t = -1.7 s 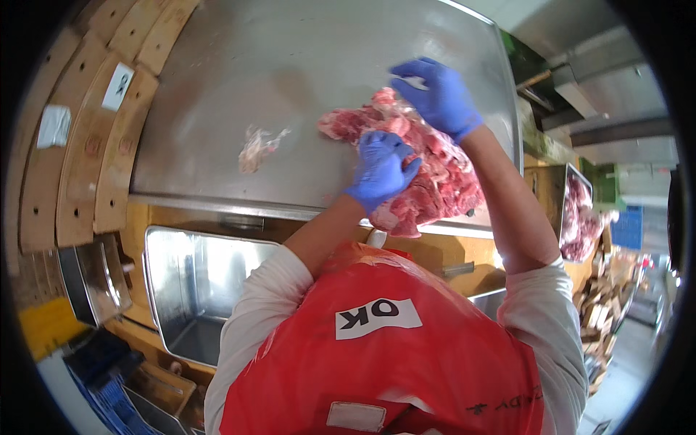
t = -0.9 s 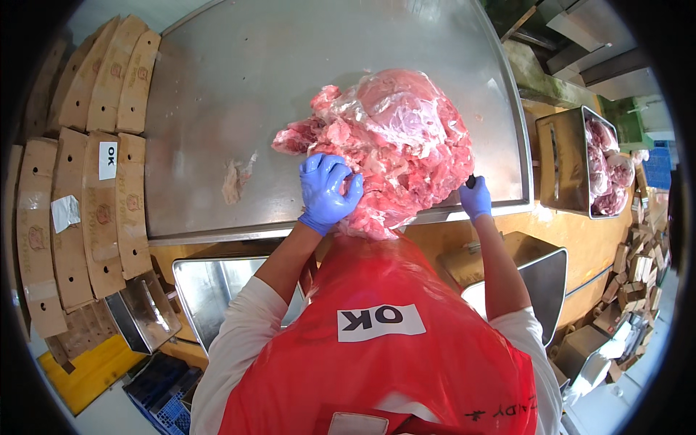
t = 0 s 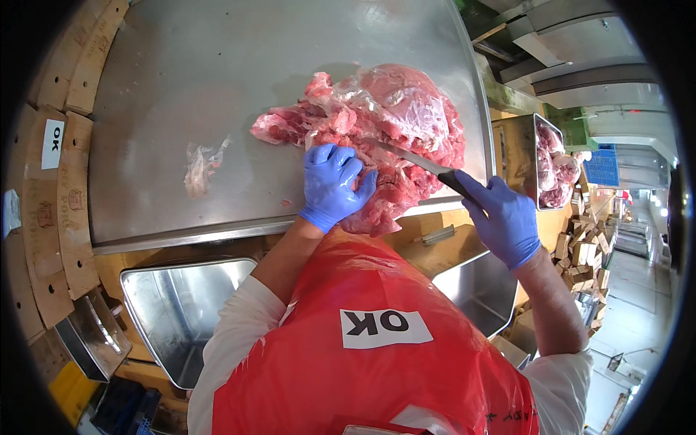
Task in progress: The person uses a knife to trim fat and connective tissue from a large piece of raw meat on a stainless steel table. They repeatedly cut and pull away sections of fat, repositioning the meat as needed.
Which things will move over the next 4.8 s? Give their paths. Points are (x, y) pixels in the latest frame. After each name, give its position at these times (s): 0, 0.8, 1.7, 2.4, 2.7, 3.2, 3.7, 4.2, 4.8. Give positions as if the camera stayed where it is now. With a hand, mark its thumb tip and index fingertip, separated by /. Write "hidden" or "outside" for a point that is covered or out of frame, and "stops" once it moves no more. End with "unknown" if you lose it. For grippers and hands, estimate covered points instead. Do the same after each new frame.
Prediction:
large piece of raw meat: (375, 141) (369, 135) (372, 126) (379, 138) (373, 137) (371, 133) (373, 137) (368, 137) (369, 127)
black-handled knife: (430, 166) (424, 140) (408, 170) (434, 150) (417, 148) (412, 171) (432, 166) (419, 139) (396, 158)
left hand: (372, 171)/(358, 171) (368, 181)/(355, 181) (357, 162)/(345, 172) (365, 162)/(350, 172) (365, 170)/(350, 177) (357, 166)/(346, 178) (360, 165)/(348, 175) (369, 170)/(357, 180) (368, 175)/(360, 184)
right hand: (471, 202)/(459, 174) (458, 145)/(446, 141) (430, 206)/(427, 185) (475, 170)/(461, 153) (445, 163)/(433, 150) (431, 203)/(427, 180) (470, 211)/(464, 182) (453, 146)/(437, 138) (414, 177)/(405, 150)

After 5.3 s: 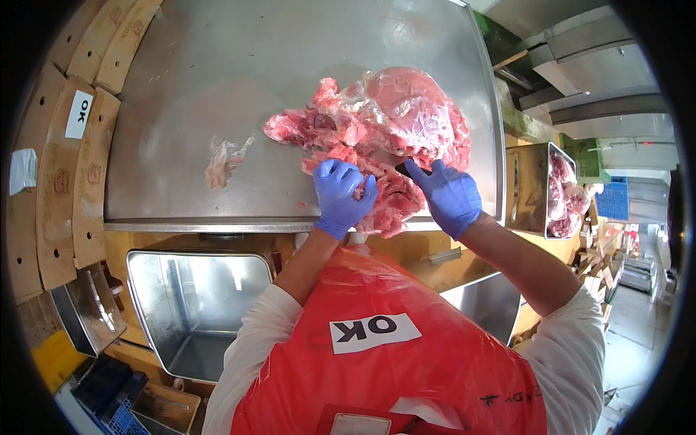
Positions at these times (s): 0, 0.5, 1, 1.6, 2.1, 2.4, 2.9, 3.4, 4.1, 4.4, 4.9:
black-handled knife: (398, 166) (386, 119) (446, 154) (421, 176) (410, 174) (461, 179) (451, 152) (443, 174) (464, 164) (450, 157) (444, 168)
left hand: (367, 175)/(358, 185) (376, 190)/(366, 196) (358, 183)/(347, 190) (348, 178)/(337, 184) (349, 173)/(339, 180) (350, 174)/(342, 181) (351, 177)/(341, 183) (350, 179)/(341, 185) (350, 168)/(342, 180) (351, 171)/(341, 178) (347, 168)/(337, 173)
right hand: (425, 185)/(412, 163) (399, 124)/(398, 120) (482, 169)/(471, 154) (447, 206)/(436, 183) (426, 218)/(428, 193) (493, 211)/(481, 188) (491, 168)/(470, 152) (468, 202)/(453, 178) (495, 183)/(481, 164) (482, 169)/(468, 156) (471, 179)/(458, 166)

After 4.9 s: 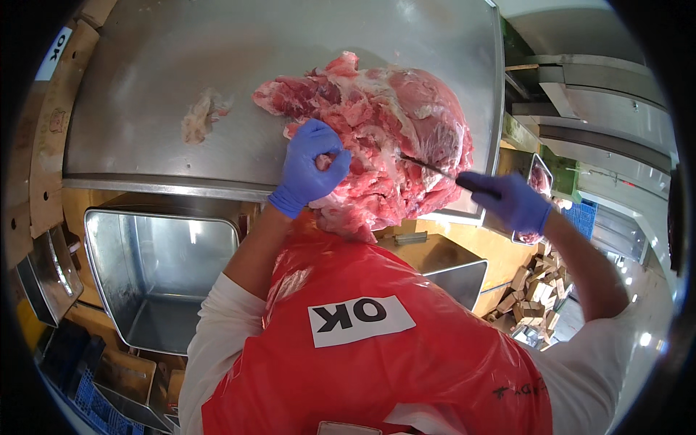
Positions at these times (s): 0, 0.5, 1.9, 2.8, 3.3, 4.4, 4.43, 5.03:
large piece of raw meat: (378, 139) (377, 139) (382, 144) (386, 137) (387, 148) (388, 147) (387, 146) (389, 158)
black-handled knife: (448, 176) (424, 195) (427, 196) (395, 176) (427, 212) (403, 186) (404, 189) (421, 212)
left hand: (346, 155)/(334, 160) (332, 142)/(326, 145) (339, 144)/(332, 149) (337, 130)/(318, 143) (374, 136)/(369, 114) (372, 111)/(368, 106) (371, 110)/(367, 106) (335, 88)/(341, 92)
right hand: (474, 197)/(461, 177) (436, 230)/(435, 203) (440, 223)/(439, 202) (389, 213)/(406, 196) (433, 244)/(438, 218) (402, 227)/(415, 204) (405, 230)/(417, 207) (423, 250)/(433, 224)

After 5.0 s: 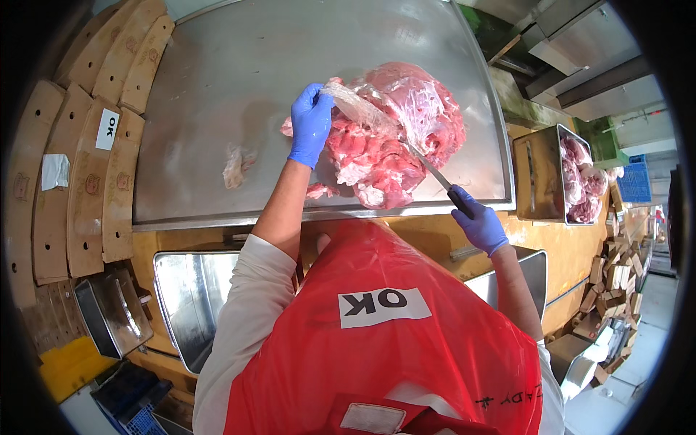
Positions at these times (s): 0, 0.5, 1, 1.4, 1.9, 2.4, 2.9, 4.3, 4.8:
black-handled knife: (440, 178) (440, 180) (442, 184) (446, 179) (419, 124) (406, 146) (407, 146) (446, 151) (463, 185)
left hand: (328, 93)/(334, 95) (322, 76)/(328, 80) (315, 55)/(321, 59) (326, 49)/(331, 49) (328, 51)/(332, 53) (324, 62)/(330, 62) (362, 111)/(350, 100) (354, 117)/(354, 120) (334, 115)/(341, 115)
right hand: (455, 213)/(456, 187) (454, 212)/(455, 186) (459, 217)/(457, 188) (463, 211)/(459, 182) (440, 131)/(433, 130) (421, 167)/(416, 147) (416, 169)/(416, 147) (479, 165)/(472, 152) (486, 211)/(483, 195)

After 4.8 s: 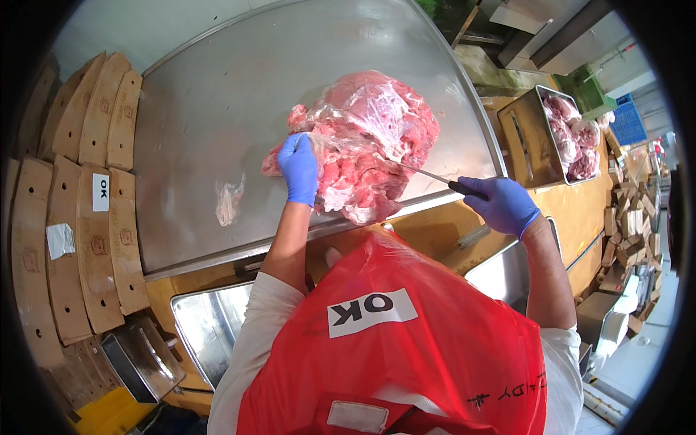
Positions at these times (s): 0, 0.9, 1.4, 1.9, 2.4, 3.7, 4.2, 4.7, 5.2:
large piece of raw meat: (359, 141) (355, 134) (361, 131) (369, 131) (371, 133) (367, 134) (361, 143) (344, 139) (347, 141)
black-handled knife: (440, 178) (440, 177) (440, 181) (444, 138) (451, 169) (411, 163) (410, 160) (408, 157) (404, 151)
left hand: (302, 137)/(310, 135) (364, 133)/(359, 131) (351, 132)/(350, 131) (370, 129)/(366, 131) (359, 127)/(356, 128) (365, 144)/(359, 146) (363, 147)/(358, 147) (336, 134)/(334, 140) (320, 130)/(322, 131)
right hand: (469, 200)/(463, 184) (457, 211)/(461, 187) (455, 213)/(457, 189) (449, 170)/(455, 149) (464, 204)/(469, 183) (423, 186)/(420, 159) (405, 128)/(409, 122) (435, 169)/(413, 144) (433, 168)/(418, 145)

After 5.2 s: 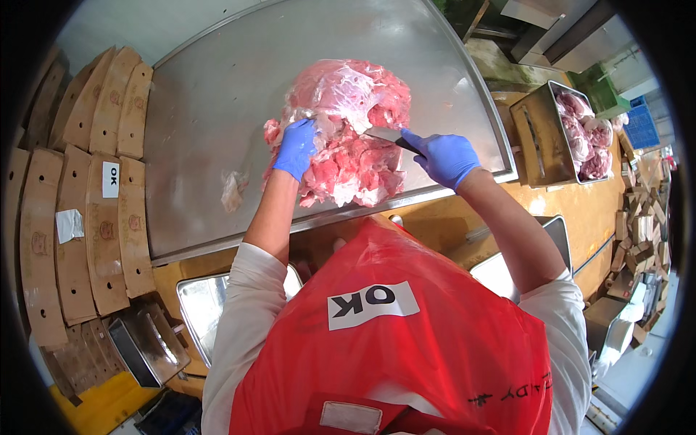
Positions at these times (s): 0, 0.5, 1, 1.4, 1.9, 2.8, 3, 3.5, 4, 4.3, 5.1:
black-handled knife: (394, 138) (405, 137) (364, 124) (347, 128) (392, 124) (366, 126) (384, 134) (392, 145) (393, 146) (398, 147) (380, 115)
left hand: (315, 120)/(317, 121) (342, 153)/(341, 146) (346, 161)/(343, 154) (339, 167)/(337, 155) (339, 161)/(332, 147) (330, 132)/(330, 133) (330, 133)/(330, 133) (318, 130)/(321, 130) (320, 121)/(319, 123) (345, 135)/(336, 126) (339, 144)/(341, 140)
right hand: (424, 155)/(408, 132) (442, 154)/(430, 137) (399, 124)/(384, 117) (370, 133)/(365, 128) (421, 124)/(408, 113) (392, 152)/(374, 138) (410, 153)/(396, 140) (414, 168)/(403, 146) (419, 169)/(408, 148) (434, 174)/(420, 148) (418, 120)/(400, 110)

